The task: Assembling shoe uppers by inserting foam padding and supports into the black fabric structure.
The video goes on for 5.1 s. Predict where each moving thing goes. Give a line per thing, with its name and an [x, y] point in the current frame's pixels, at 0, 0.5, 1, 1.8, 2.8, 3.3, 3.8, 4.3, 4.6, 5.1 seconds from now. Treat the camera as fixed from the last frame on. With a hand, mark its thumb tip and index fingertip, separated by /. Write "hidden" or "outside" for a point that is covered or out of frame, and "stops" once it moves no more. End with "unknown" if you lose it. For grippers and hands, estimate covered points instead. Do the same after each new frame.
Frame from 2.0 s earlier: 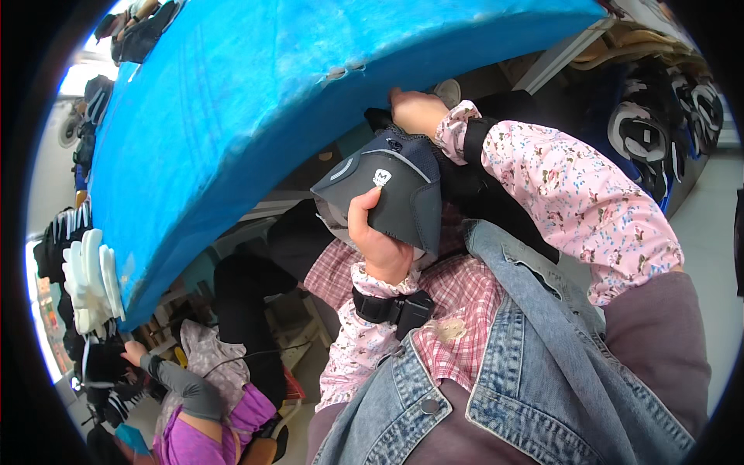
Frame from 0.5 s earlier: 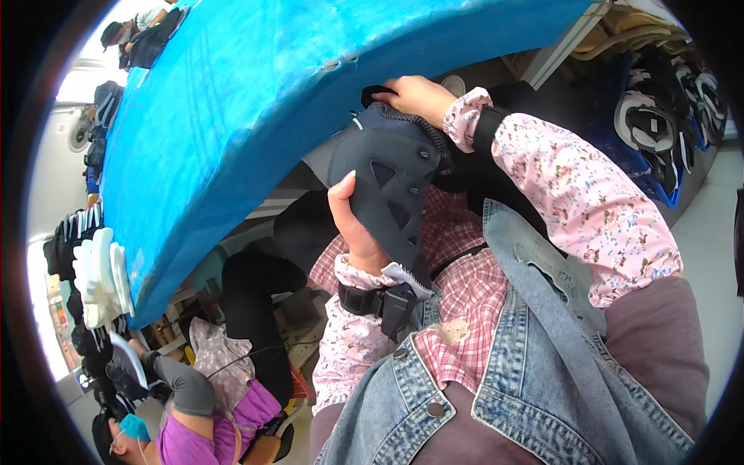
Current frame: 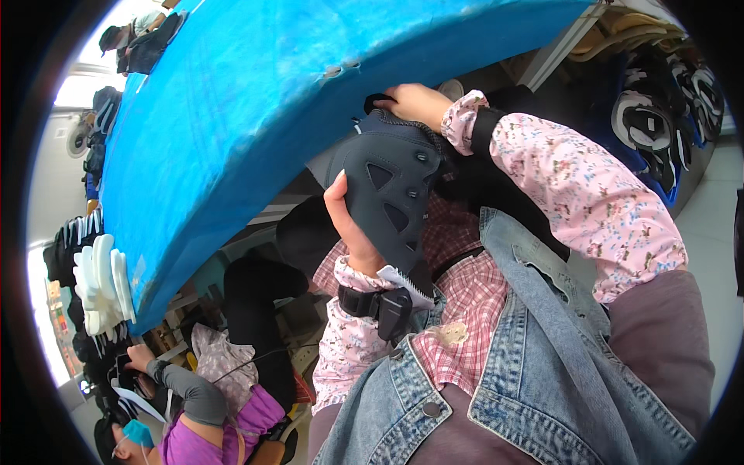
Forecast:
left hand: [336, 173]/[375, 149] [329, 167]/[367, 142] [326, 169]/[366, 140] [334, 149]/[373, 122] [345, 148]/[379, 127] [331, 144]/[382, 119] [335, 146]/[371, 122] [346, 155]/[382, 135] [340, 155]/[380, 138] [345, 163]/[372, 146]
right hand: [373, 101]/[381, 99] [373, 107]/[383, 108] [370, 102]/[378, 100] [378, 101]/[384, 96] [384, 107]/[393, 103] [393, 97]/[395, 95] [389, 96]/[393, 97] [396, 78]/[402, 85] [395, 75]/[402, 83] [386, 93]/[391, 95]

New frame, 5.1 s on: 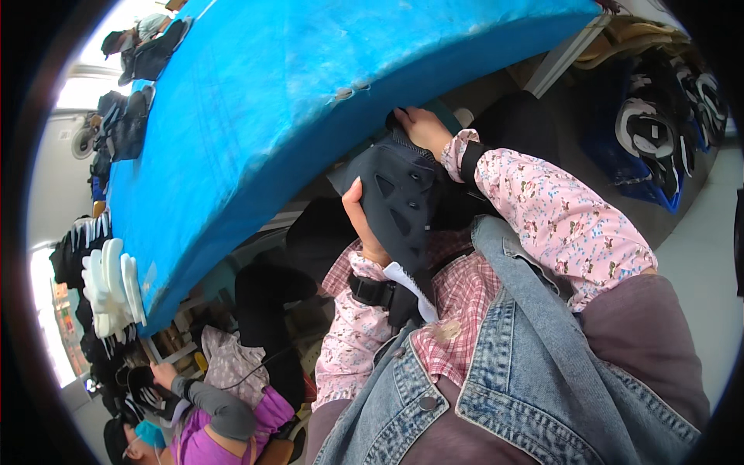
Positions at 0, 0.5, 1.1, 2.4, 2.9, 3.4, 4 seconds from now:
black fabric shoe upper: [398, 195] [391, 199] [385, 183] [267, 10] [344, 28] [322, 37] [265, 16]
left hand: [354, 181]/[380, 163] [343, 179]/[375, 160] [343, 171]/[354, 160] [229, 79]/[223, 56] [318, 30]/[311, 17] [279, 46]/[281, 35] [200, 66]/[211, 43]
right hand: [393, 106]/[397, 107] [392, 106]/[398, 115] [435, 110]/[428, 118] outside [460, 38]/outside [434, 88]/[422, 75] [532, 74]/outside

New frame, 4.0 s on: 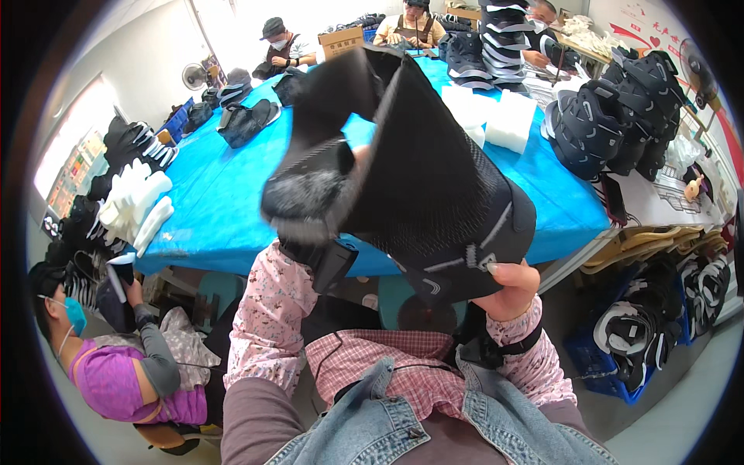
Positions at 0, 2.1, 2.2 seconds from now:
black fabric shoe upper: [413, 186] [477, 158] [476, 158]
left hand: [368, 179]/[376, 166] [467, 181]/[451, 118] [475, 194]/[455, 123]
right hand: [503, 272]/[468, 212] [511, 215]/[490, 197] [509, 214]/[488, 197]

